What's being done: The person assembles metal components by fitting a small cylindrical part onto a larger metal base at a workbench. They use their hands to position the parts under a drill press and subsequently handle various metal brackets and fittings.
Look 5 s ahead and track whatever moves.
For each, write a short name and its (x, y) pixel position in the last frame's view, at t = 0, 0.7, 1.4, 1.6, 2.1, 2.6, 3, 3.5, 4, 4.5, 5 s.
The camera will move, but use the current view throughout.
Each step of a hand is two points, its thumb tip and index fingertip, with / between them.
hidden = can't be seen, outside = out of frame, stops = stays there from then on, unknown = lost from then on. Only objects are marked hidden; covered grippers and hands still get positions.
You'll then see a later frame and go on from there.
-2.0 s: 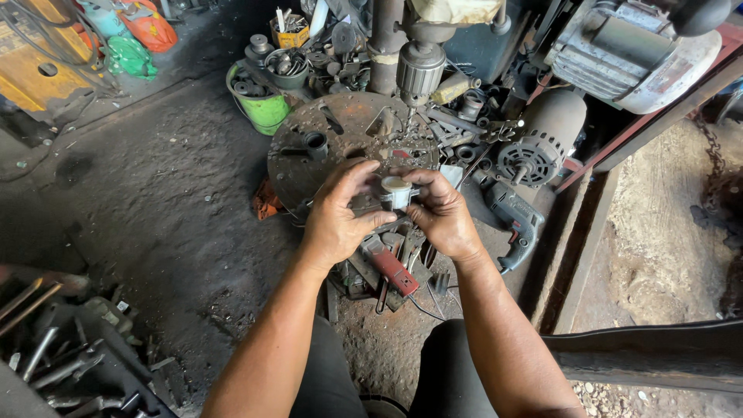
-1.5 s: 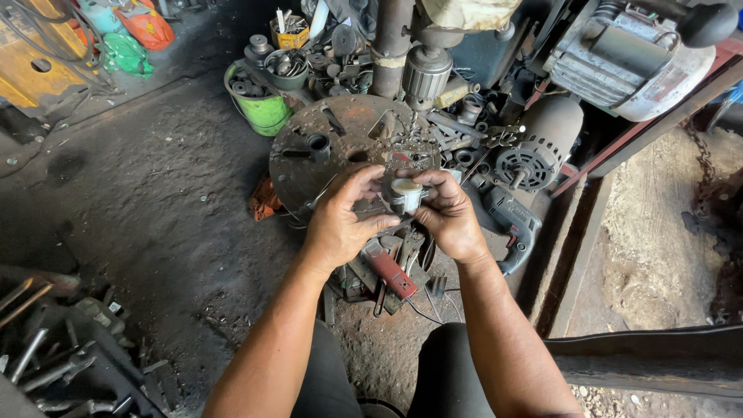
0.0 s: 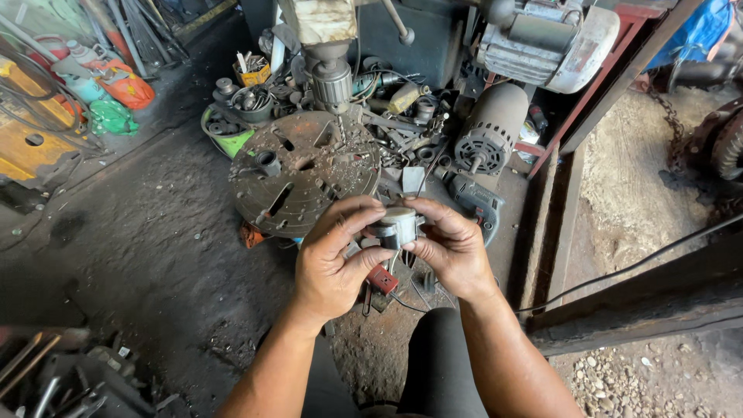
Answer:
white plastic bushing: (399, 225) (391, 222) (371, 209) (367, 213) (367, 213) (363, 209) (364, 212) (369, 221) (369, 221) (394, 220) (404, 218)
dark metal clamp bracket: (385, 233) (386, 236) (383, 216) (380, 217) (381, 217) (378, 217) (382, 215) (389, 222) (390, 224) (375, 227) (388, 217)
left hand: (390, 248)/(380, 208) (396, 247)/(384, 218) (372, 242)/(353, 211) (378, 239)/(356, 188) (377, 235)/(356, 200) (371, 234)/(349, 210) (360, 228)/(345, 196) (362, 236)/(350, 198) (361, 238)/(351, 198) (383, 245)/(368, 201) (401, 242)/(385, 196)
right hand: (404, 245)/(410, 204) (397, 232)/(398, 191) (381, 233)/(381, 191) (387, 225)/(379, 188) (384, 228)/(376, 185) (381, 238)/(383, 198) (389, 230)/(384, 194) (391, 231)/(381, 191) (392, 235)/(386, 192) (409, 229)/(390, 193) (407, 234)/(383, 218)

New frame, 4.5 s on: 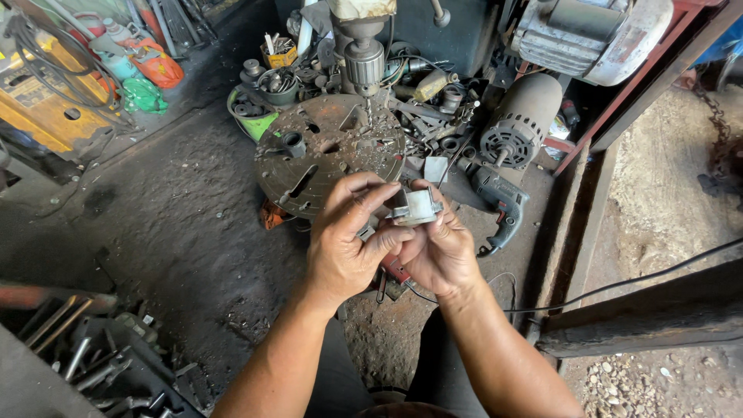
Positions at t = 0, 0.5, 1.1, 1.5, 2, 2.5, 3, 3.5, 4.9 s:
white plastic bushing: (419, 206) (429, 205) (415, 199) (417, 199) (423, 203) (425, 219) (419, 217) (424, 215) (400, 228)
dark metal clamp bracket: (399, 212) (413, 204) (397, 197) (399, 197) (406, 202) (408, 216) (400, 212) (423, 198) (421, 227)
left hand: (407, 230)/(395, 184) (426, 228)/(414, 180) (399, 214)/(399, 172) (401, 215)/(401, 173) (406, 217)/(408, 180) (391, 217)/(406, 194) (396, 224)/(404, 195) (415, 245)/(402, 200) (407, 247)/(407, 203)
right hand: (434, 216)/(417, 179) (430, 223)/(406, 205) (425, 220)/(433, 175) (425, 219)/(433, 176) (433, 214)/(428, 178) (441, 238)/(421, 204) (452, 219)/(425, 195) (433, 239)/(447, 216) (414, 249)/(422, 208)

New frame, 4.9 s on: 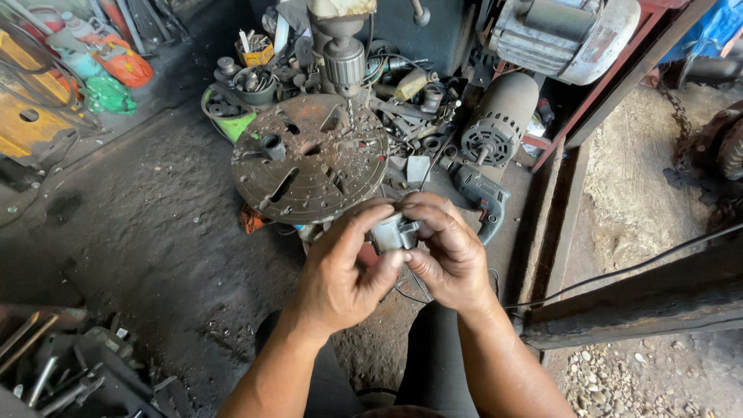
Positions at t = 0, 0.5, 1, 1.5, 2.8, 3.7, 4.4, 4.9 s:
dark metal clamp bracket: (407, 232) (405, 236) (407, 233) (412, 254) (403, 267) (399, 259) (405, 270) (404, 268)
left hand: (395, 255)/(393, 208) (386, 252)/(388, 202) (378, 243)/(367, 211) (377, 269)/(379, 242) (370, 256)/(375, 242) (372, 244)/(356, 214) (375, 253)/(367, 229) (380, 254)/(363, 231)
right hand: (401, 254)/(408, 212) (399, 253)/(405, 209) (394, 245)/(414, 217) (398, 267)/(423, 244) (382, 255)/(395, 264) (390, 247)/(385, 223) (387, 263)/(403, 257) (390, 258)/(403, 252)

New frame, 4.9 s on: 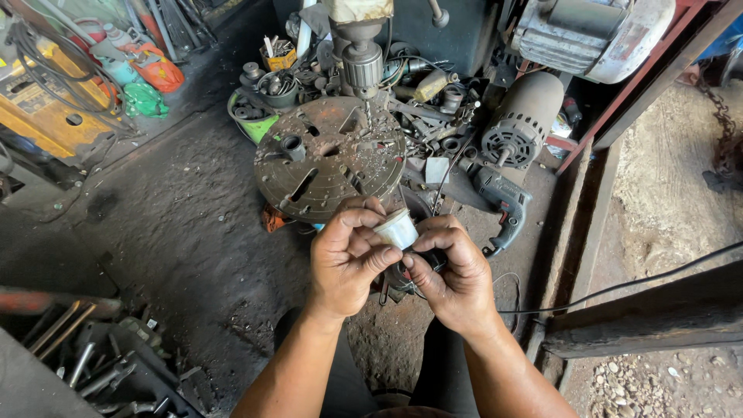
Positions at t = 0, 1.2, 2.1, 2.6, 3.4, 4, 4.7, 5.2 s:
white plastic bushing: (397, 229) (403, 226) (361, 217) (285, 207) (341, 173) (374, 170) (378, 155) (381, 158)
dark metal clamp bracket: (418, 265) (418, 262) (407, 257) (315, 204) hidden hidden hidden (332, 190)
left hand: (395, 250)/(378, 227) (394, 242)/(388, 231) (357, 228)/(354, 216) (286, 223)/(274, 214) (349, 193)/(332, 184) (359, 187)/(347, 153) (337, 135)/(327, 109) unknown
right hand: (404, 254)/(417, 248) (412, 247)/(421, 237) (396, 242)/(401, 236) (304, 179)/(305, 174) (333, 194)/(346, 172) (371, 189)/(384, 154) (377, 173)/(386, 150) (383, 170)/(387, 149)

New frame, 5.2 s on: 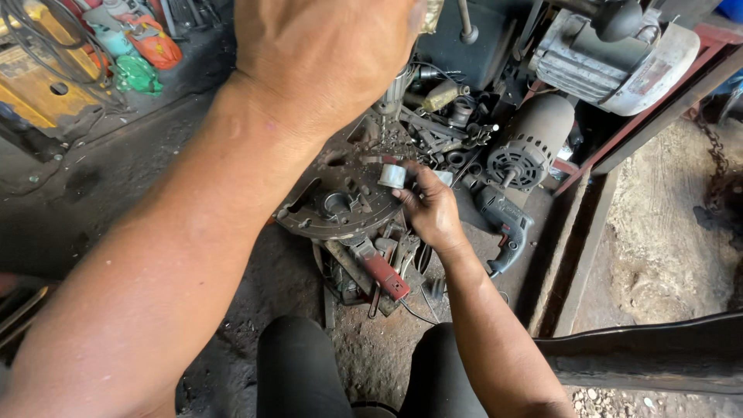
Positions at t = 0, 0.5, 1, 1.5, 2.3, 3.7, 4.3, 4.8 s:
white plastic bushing: (392, 176) (392, 175) (390, 165) (386, 157) (379, 145) stops
right hand: (393, 189)/(400, 167) (394, 189)/(399, 169) (391, 179)/(397, 159) (387, 173)/(391, 147) (383, 160)/(384, 135) (381, 150)/(385, 134) stops

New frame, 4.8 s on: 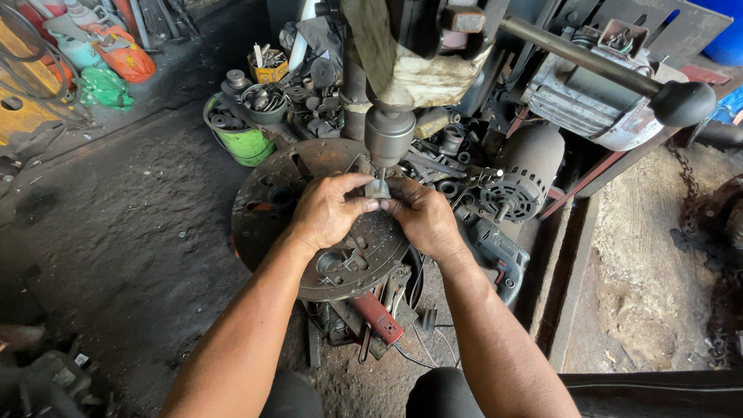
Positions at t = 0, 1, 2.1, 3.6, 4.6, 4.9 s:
white plastic bushing: (377, 189) (378, 191) (378, 192) (378, 200) (360, 194) (371, 200)
left hand: (379, 201)/(376, 178) (379, 202)/(377, 179) (379, 204)/(376, 182) (378, 218)/(376, 189) (374, 217)/(351, 201) (370, 216)/(360, 205)
right hand: (379, 200)/(381, 183) (379, 203)/(380, 187) (377, 204)/(379, 186) (377, 217)/(378, 197) (386, 207)/(385, 195) (375, 211)/(378, 201)

